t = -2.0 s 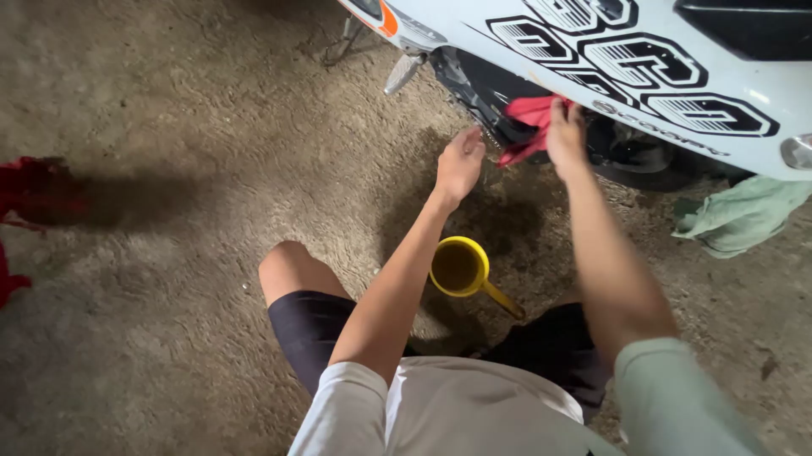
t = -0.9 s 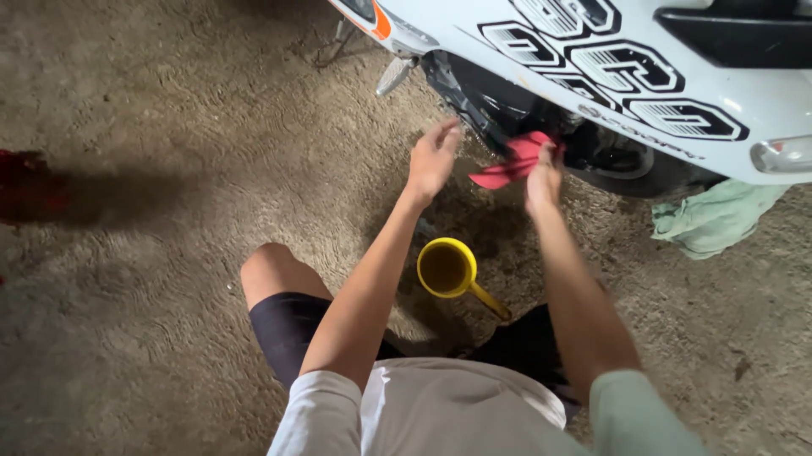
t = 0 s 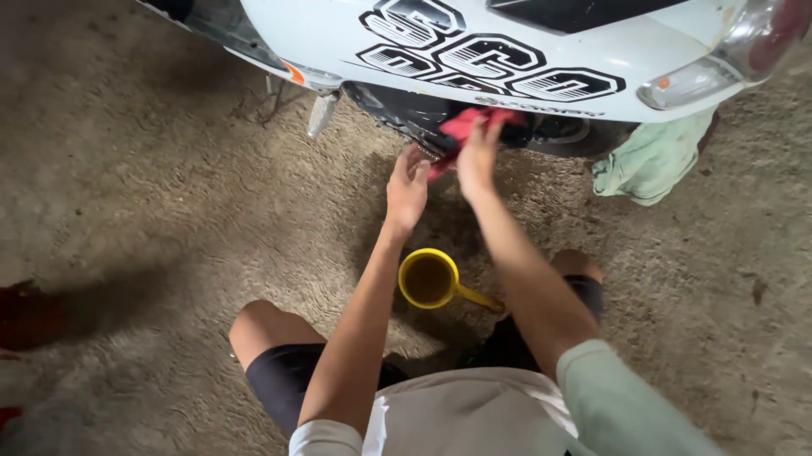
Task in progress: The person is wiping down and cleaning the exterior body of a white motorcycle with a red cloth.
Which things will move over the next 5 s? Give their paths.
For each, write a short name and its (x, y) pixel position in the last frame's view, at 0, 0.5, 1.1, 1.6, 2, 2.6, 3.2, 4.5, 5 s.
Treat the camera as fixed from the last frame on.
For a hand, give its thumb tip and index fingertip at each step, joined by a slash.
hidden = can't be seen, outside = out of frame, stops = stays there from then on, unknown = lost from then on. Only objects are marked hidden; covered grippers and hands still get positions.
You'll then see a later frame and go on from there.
red cleaning cloth: (469, 128) (434, 139) (465, 144) (443, 140) (439, 130) (462, 156) (449, 146) (445, 132) (449, 144)
left hand: (425, 161)/(413, 143) (424, 165)/(416, 147) (404, 197)/(398, 180) (412, 199)/(405, 184) (421, 200)/(416, 181) (415, 200)/(410, 184) (411, 204)/(408, 186) (433, 202)/(431, 189) (422, 200)/(416, 185)
right hand: (477, 117)/(487, 105) (442, 122)/(462, 110) (491, 106)/(498, 93) (456, 128)/(467, 103) (448, 108)/(451, 103) (461, 153)/(477, 134) (461, 116)/(475, 113) (412, 125)/(430, 100) (472, 116)/(475, 108)

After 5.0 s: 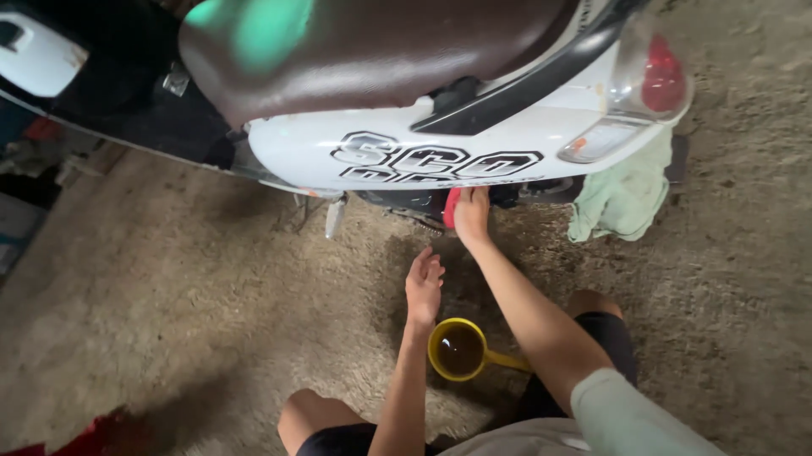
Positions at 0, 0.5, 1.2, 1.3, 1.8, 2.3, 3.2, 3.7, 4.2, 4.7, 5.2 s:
red cleaning cloth: (453, 206) (464, 190) (486, 187) (490, 192) (464, 222) (446, 267) (508, 244) (485, 246) (478, 207) (470, 208) (478, 209)
left hand: (435, 261)/(430, 248) (434, 268)/(427, 252) (428, 275)/(423, 260) (431, 273)/(425, 260) (440, 263)/(437, 250) (435, 260)/(441, 252) (493, 242)/(491, 246) (479, 251)/(467, 234) (447, 252)/(436, 237) (454, 251)/(447, 235) (440, 251)/(438, 240)
right hand: (468, 179)/(471, 171) (464, 173)/(472, 163) (476, 172)/(484, 166) (462, 174)/(466, 180) (477, 204)/(476, 203) (452, 279)/(452, 262) (510, 251)/(512, 240) (510, 231)/(497, 231) (498, 187)/(485, 186) (488, 192)/(480, 187) (496, 192)/(486, 191)

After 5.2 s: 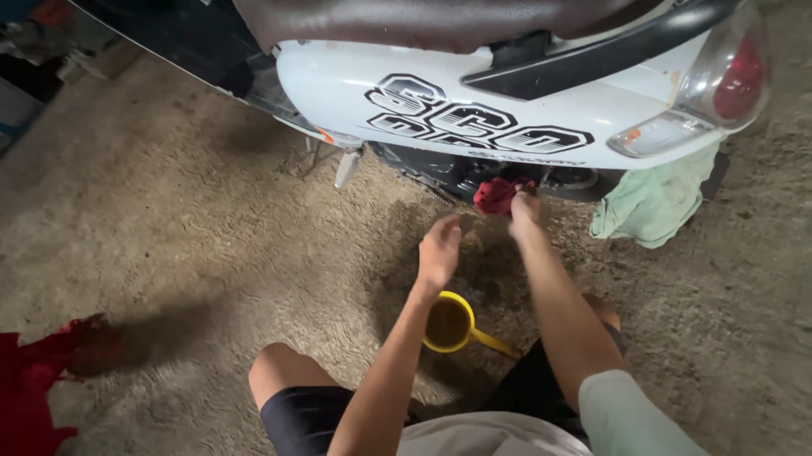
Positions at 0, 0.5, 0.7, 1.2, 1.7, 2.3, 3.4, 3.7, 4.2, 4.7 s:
red cleaning cloth: (496, 196) (498, 208) (496, 193) (494, 199) (503, 205) (499, 177) (511, 182) (517, 187) (521, 215) (511, 195)
right hand: (518, 182)/(508, 180) (521, 187)/(512, 184) (518, 184)/(513, 180) (513, 181)/(490, 178) (519, 177)/(505, 181) (498, 179)/(507, 151) (508, 182)/(517, 156) (513, 190)/(530, 158) (529, 197)/(543, 194) (503, 190)/(514, 167)

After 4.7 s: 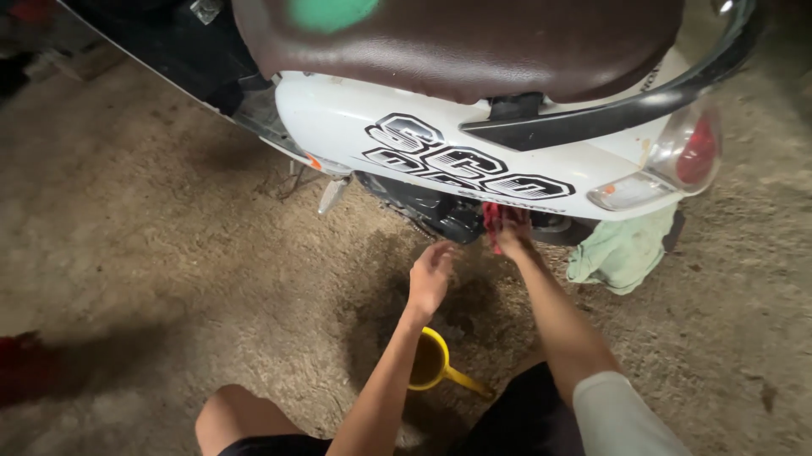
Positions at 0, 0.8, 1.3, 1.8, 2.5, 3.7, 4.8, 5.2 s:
red cleaning cloth: (500, 222) (499, 238) (510, 228) (498, 223) (494, 215) (480, 196) (480, 201) (490, 201)
left hand: (447, 254)/(447, 243) (441, 257)/(442, 247) (438, 258)/(437, 249) (435, 260)/(437, 249) (432, 261)/(432, 250) (422, 262)/(421, 254) (423, 260)/(422, 251) (416, 266)/(415, 256)
right hand: (492, 217)/(504, 196) (500, 226)/(511, 235) (529, 209)/(526, 211) (525, 218)/(503, 208) (508, 205)/(498, 200) (483, 176)/(503, 162) (484, 192)/(501, 168) (499, 195)/(513, 174)

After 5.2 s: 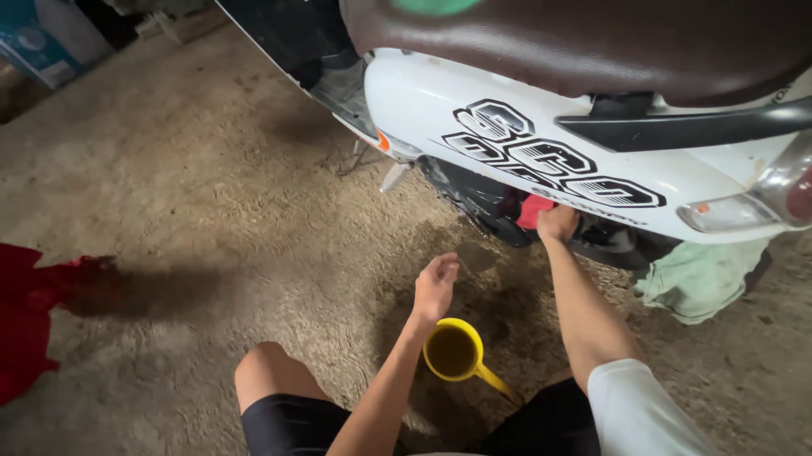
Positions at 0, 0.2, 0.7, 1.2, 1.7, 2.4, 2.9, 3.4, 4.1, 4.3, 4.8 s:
red cleaning cloth: (534, 212) (540, 213) (524, 214) (537, 212) (532, 219) (543, 224) (498, 282) (462, 322) (451, 340) (454, 351) (453, 332)
left hand: (454, 265)/(453, 255) (459, 265)/(458, 256) (460, 265)/(460, 256) (455, 262)/(454, 253) (444, 275)/(446, 264) (450, 276)/(449, 266) (453, 288)/(455, 277) (448, 290)/(448, 281) (439, 289)/(439, 281) (440, 290)/(440, 280) (444, 296)/(446, 296)
right hand: (545, 206)/(564, 187) (555, 197)/(568, 183) (537, 202)/(551, 183) (556, 205)/(569, 181) (546, 215)/(568, 189) (555, 222)/(568, 218) (500, 274)/(508, 264) (437, 342)/(442, 328) (458, 350)/(456, 329) (461, 345)/(457, 338) (455, 295)/(451, 305)

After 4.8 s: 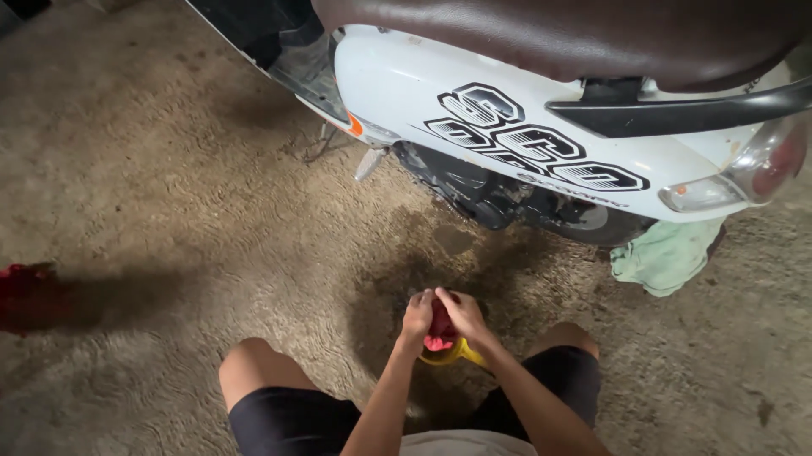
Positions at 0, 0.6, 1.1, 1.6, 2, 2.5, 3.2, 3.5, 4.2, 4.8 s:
red cleaning cloth: (439, 326) (434, 294) (403, 235) (395, 236) (396, 234) (396, 238) (396, 230) (398, 227) (416, 245) (438, 246)
left hand: (428, 290)/(429, 289) (429, 268)/(432, 274) (389, 218)/(381, 227) (385, 219)/(384, 226) (385, 219)/(388, 225) (384, 222)/(382, 225) (374, 218)/(378, 229) (373, 223)/(371, 226) (385, 227)/(415, 219) (414, 230)/(430, 222)
right hand: (440, 289)/(436, 299) (450, 274)/(431, 283) (407, 219)/(401, 222) (403, 213)/(401, 223) (406, 213)/(404, 222) (404, 215)/(399, 226) (403, 206)/(401, 210) (401, 199)/(403, 198) (423, 212)/(443, 217) (456, 235)/(457, 231)

